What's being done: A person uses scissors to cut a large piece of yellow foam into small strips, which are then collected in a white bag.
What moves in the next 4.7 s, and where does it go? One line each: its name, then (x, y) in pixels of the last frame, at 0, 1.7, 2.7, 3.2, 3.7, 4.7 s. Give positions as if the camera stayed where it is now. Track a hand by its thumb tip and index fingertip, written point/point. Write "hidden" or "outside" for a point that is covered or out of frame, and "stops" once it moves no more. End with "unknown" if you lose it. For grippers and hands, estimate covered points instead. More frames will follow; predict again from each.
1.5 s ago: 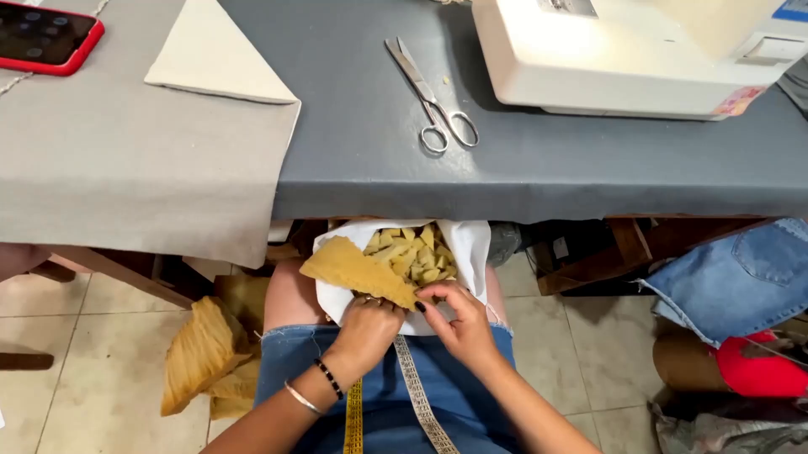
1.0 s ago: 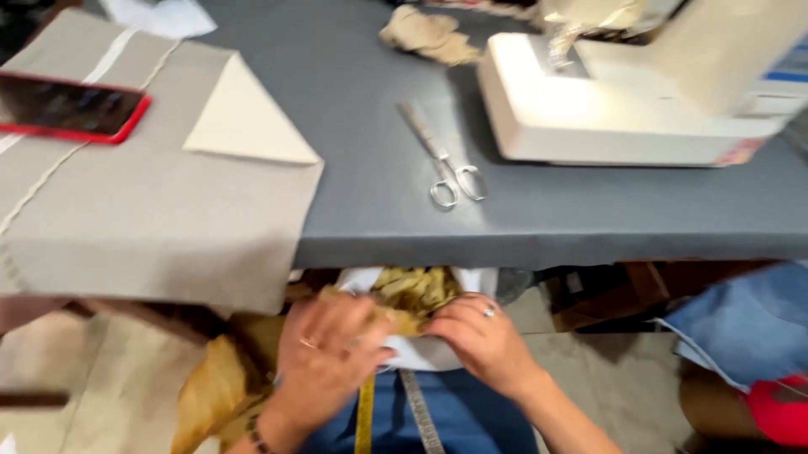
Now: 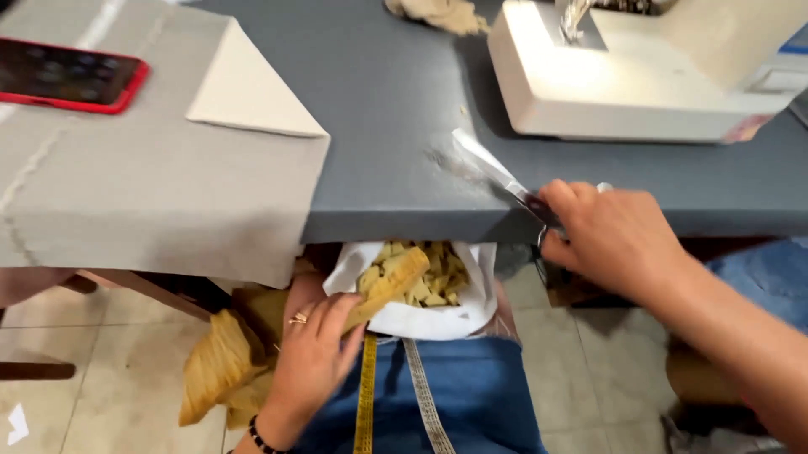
metal scissors: (518, 192) (470, 332) (447, 294) (447, 300) (451, 299) (441, 300)
small yellow foam piece: (385, 285) (383, 285) (394, 283) (401, 294) (392, 284) (401, 281)
left hand: (364, 328)/(359, 300) (365, 322)/(354, 293) (370, 311)/(368, 284) (377, 317)/(379, 293) (370, 310)/(369, 286) (387, 298)/(389, 279)
right hand: (554, 233)/(563, 206) (475, 390)/(465, 375) (443, 334)/(460, 338) (446, 339)/(458, 343) (451, 342)/(455, 350) (437, 339)/(448, 344)

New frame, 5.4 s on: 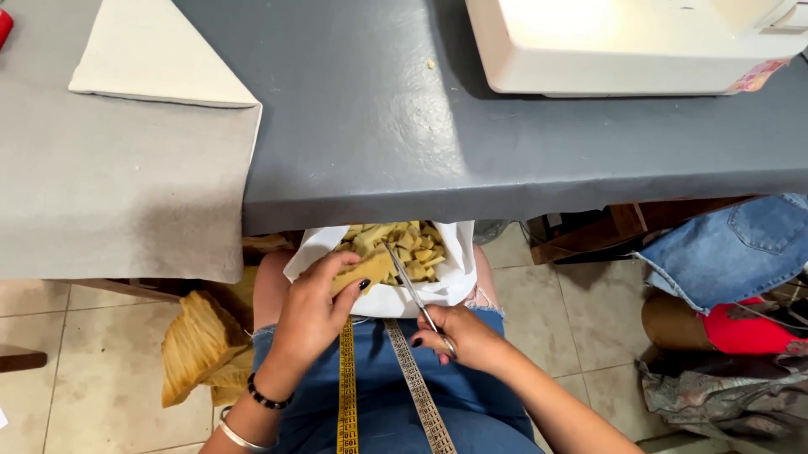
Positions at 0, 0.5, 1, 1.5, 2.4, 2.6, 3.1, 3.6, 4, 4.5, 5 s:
metal scissors: (414, 295) (409, 286) (418, 288) (422, 275) (406, 290) (406, 291) (400, 292) (406, 301) (402, 289) (401, 288) (414, 294)
small yellow foam piece: (364, 271) (373, 275) (369, 265) (365, 255) (366, 261) (362, 261) (367, 267) (372, 268) (368, 262) (379, 266) (374, 261)
left hand: (357, 283)/(357, 259) (375, 276)/(374, 252) (370, 274)/(373, 253) (367, 268)/(359, 235) (377, 271)/(369, 244) (372, 267)/(362, 243) (380, 276)/(369, 250) (373, 271)/(365, 249) (370, 267)/(358, 245) (375, 275)/(368, 252) (372, 272)/(363, 250)
right hand: (413, 337)/(427, 337) (402, 330)/(423, 330) (425, 339)/(433, 328) (424, 326)/(438, 314) (402, 335)/(423, 326) (405, 332)/(423, 331) (393, 336)/(417, 334) (406, 340)/(406, 332) (396, 329)/(406, 332) (394, 335)/(415, 331) (408, 334)/(420, 332)

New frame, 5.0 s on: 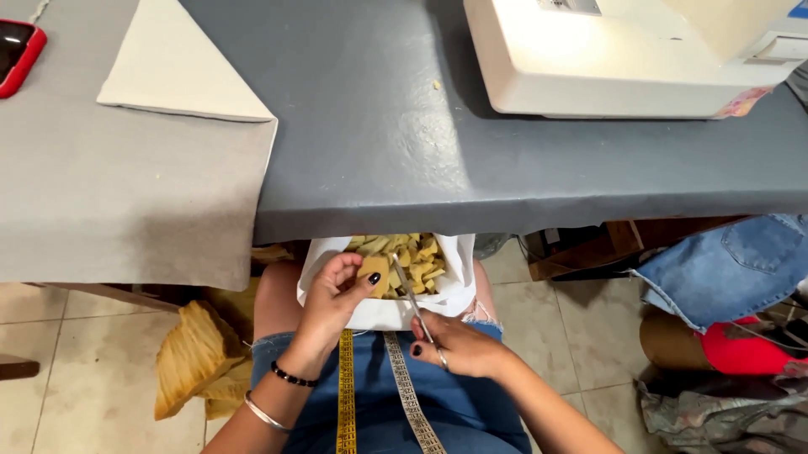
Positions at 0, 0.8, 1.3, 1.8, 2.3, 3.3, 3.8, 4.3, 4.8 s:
left hand: (373, 283)/(364, 262) (373, 284)/(371, 267) (364, 282)/(372, 271) (363, 278)/(378, 276) (363, 276)/(378, 277) (379, 289)/(380, 272) (372, 281)/(377, 267) (370, 281)/(364, 262) (369, 276)/(361, 257)
right hand: (408, 344)/(419, 343) (418, 345)/(416, 349) (400, 338)/(411, 345) (395, 346)/(416, 350) (409, 353)/(414, 349) (400, 348)/(412, 346) (390, 340)/(396, 344) (411, 344)/(415, 351) (404, 337)/(411, 345)

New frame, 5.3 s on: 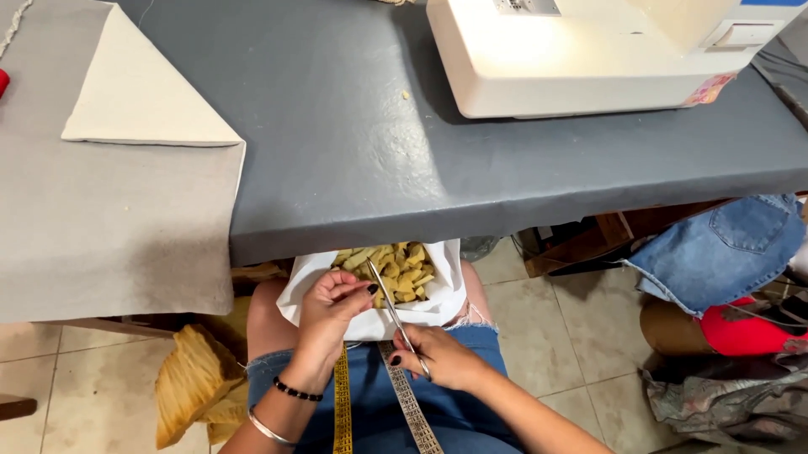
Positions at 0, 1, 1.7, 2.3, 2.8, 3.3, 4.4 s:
metal scissors: (394, 313) (408, 336) (446, 336) (481, 307) (514, 337) (478, 310) outside
large yellow foam sheet: (194, 382) (194, 382) (194, 382) (194, 382) (194, 382) (168, 393) outside
white bag of foam scraps: (379, 286) (372, 288) (373, 288) (378, 283) (409, 266) stops
left hand: (371, 295)/(358, 282) (348, 338)/(344, 302) (339, 337)/(324, 331) (326, 336)/(328, 296) (272, 417)/(287, 397) (215, 406)/(196, 412) outside
right hand: (388, 356)/(404, 356) (432, 333)/(436, 322) (438, 350)/(457, 335) (464, 316)/(477, 308) (476, 340)/(488, 333) (485, 314)/(478, 307) outside

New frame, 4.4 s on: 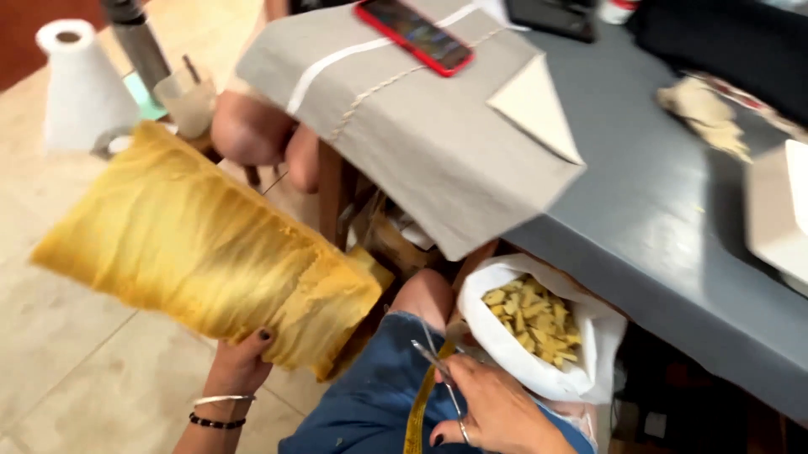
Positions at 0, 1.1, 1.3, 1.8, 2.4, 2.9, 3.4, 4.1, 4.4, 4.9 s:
metal scissors: (444, 373) (597, 374) (600, 383) (596, 373) (618, 379) (600, 362) (607, 375) (598, 356) (586, 350) (590, 342)
large yellow foam sheet: (208, 250) (516, 171) (512, 182) (499, 181) (528, 248) (504, 239) (529, 268) (548, 274) (553, 287) (578, 312)
left hand: (269, 329)/(266, 292) (534, 292)/(532, 245) (526, 295)/(529, 260) (521, 302)/(529, 274) (523, 321)/(532, 288) (511, 321)/(515, 290) (545, 279)/(539, 244) (552, 271)/(543, 192) (570, 290)/(601, 218) (592, 304)/(617, 252)
right hand: (426, 434)/(440, 382) (574, 416)/(607, 411) (584, 431)/(593, 397) (574, 418)/(607, 413) (620, 441)/(593, 384) (583, 419)/(585, 377) (594, 431)/(594, 362) (577, 415)/(601, 390) (583, 417)/(601, 369) (596, 397)/(626, 377)

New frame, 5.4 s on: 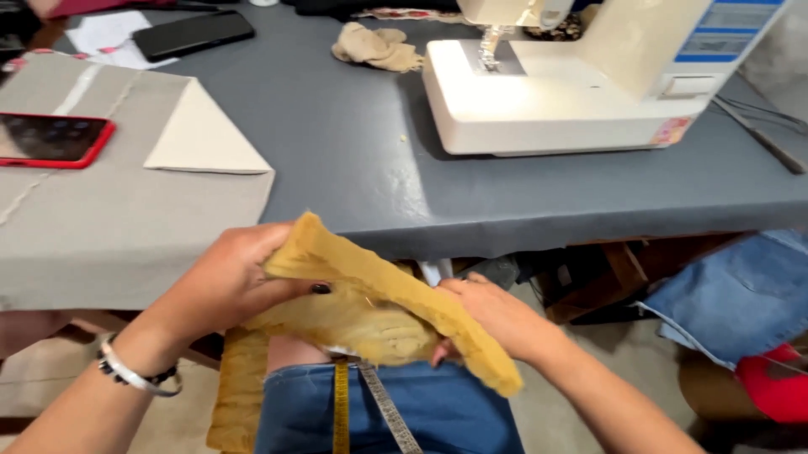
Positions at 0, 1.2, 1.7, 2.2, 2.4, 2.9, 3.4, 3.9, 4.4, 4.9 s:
metal scissors: (376, 304) hidden hidden (353, 257) (347, 274) (378, 278) (405, 282) (431, 285) (450, 333) (422, 336)
large yellow foam sheet: (360, 306) (371, 316) (368, 299) (374, 324) (354, 316) (342, 337) (348, 327) (208, 379) (230, 391) (230, 391)
long yellow foam strip: hidden hidden hidden hidden hidden (426, 348) (417, 329) (271, 365) outside (186, 374)
left hand: (322, 288)/(326, 255) (336, 303)/(335, 284) (336, 293)/(328, 267) (356, 315)/(359, 287) (360, 304)/(349, 264) (355, 318)/(371, 275) (351, 297)/(378, 272) (113, 372)/(140, 326) outside (178, 433)/(173, 430)
right hand: (431, 371)/(442, 323) (403, 356)/(423, 306) (422, 356)/(439, 315) (392, 368)/(401, 296) (389, 352)/(397, 293) (430, 307)/(416, 300) (409, 314)/(427, 300) (445, 346)/(459, 298) (441, 375)/(448, 347) (416, 379)/(419, 348)

